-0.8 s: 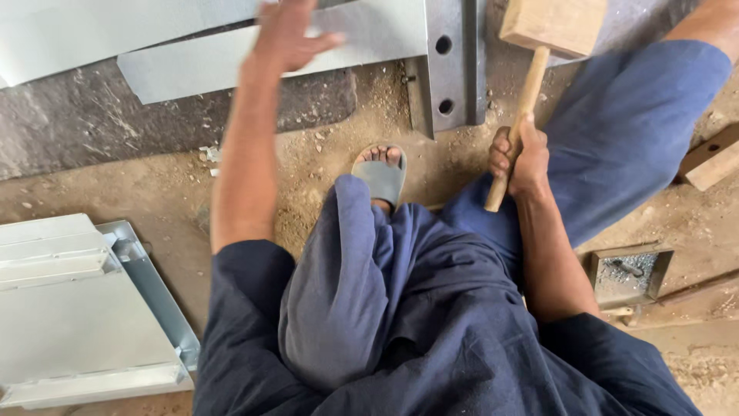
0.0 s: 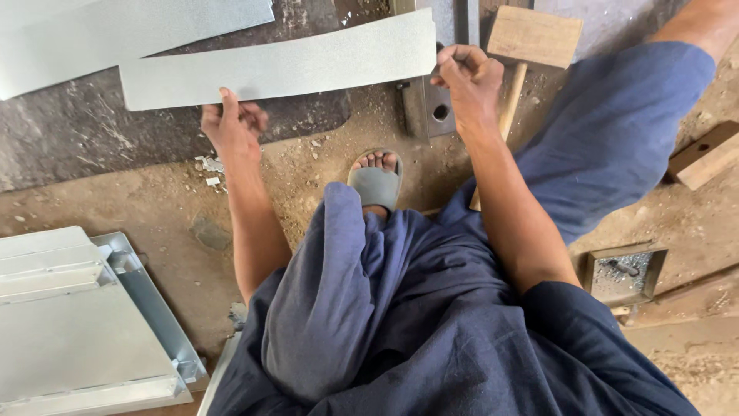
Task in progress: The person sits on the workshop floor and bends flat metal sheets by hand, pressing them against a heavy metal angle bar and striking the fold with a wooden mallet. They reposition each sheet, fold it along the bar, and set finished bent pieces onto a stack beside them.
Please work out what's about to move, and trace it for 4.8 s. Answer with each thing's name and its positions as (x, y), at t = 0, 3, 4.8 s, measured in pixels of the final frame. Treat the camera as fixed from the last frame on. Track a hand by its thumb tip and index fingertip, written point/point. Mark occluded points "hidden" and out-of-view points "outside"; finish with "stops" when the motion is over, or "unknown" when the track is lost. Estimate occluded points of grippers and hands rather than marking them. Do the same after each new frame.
wooden mallet: (520, 74) (486, 71) (492, 62)
long galvanized metal strip: (281, 67) (266, 63) (273, 58)
left hand: (226, 89)/(235, 96) (409, 66)/(399, 19) (402, 70)/(395, 3)
right hand: (443, 56)/(439, 59) (477, 147)/(471, 155) (497, 119)/(484, 148)

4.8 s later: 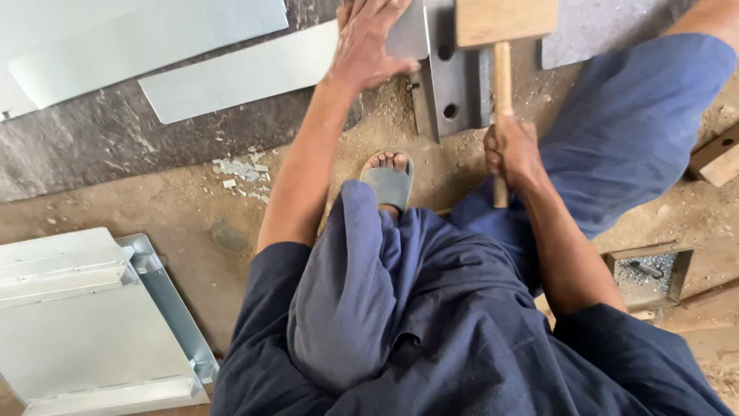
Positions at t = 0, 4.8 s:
right hand: (508, 117)/(496, 147) (478, 141)/(484, 159)

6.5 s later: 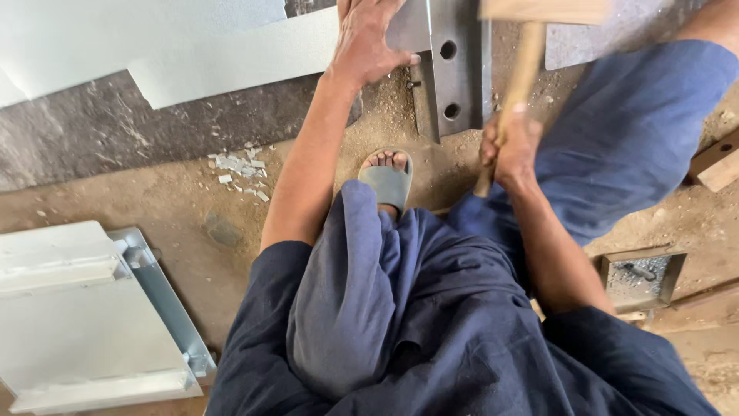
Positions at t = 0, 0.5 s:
wooden mallet: (529, 49) (547, 73)
left hand: (420, 63)/outside (315, 33)/(306, 18)
right hand: (517, 108)/(493, 131) (530, 118)/(511, 139)

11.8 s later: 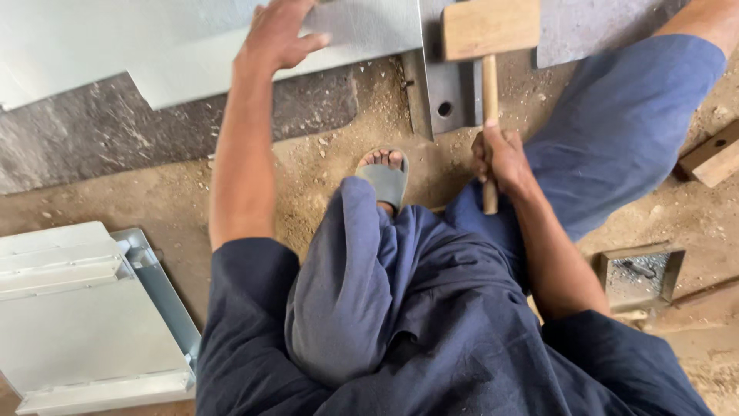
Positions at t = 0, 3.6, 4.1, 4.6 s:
wooden mallet: (490, 69) (540, 68) (538, 55) (505, 54)
left hand: (324, 36)/(312, 10) (416, 65)/(396, 10) unknown
right hand: (489, 116)/(482, 150) (506, 130)/(485, 150) (509, 118)/(490, 135) (508, 115)/(494, 141)

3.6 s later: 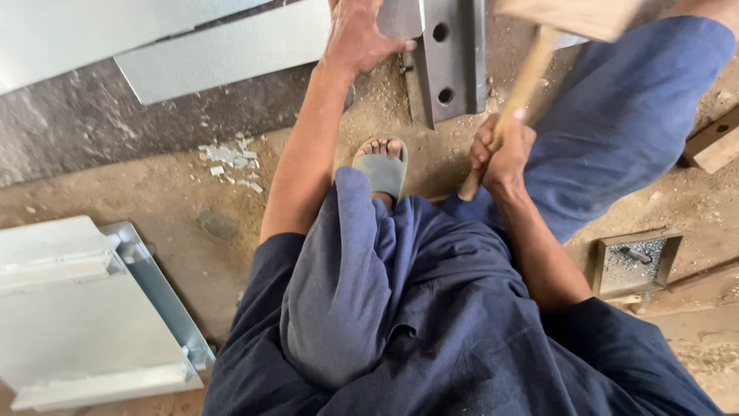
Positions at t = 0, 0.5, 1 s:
wooden mallet: (540, 52) (538, 39) (504, 38)
right hand: (505, 117)/(484, 139) (507, 105)/(488, 122) (507, 101)/(492, 129)

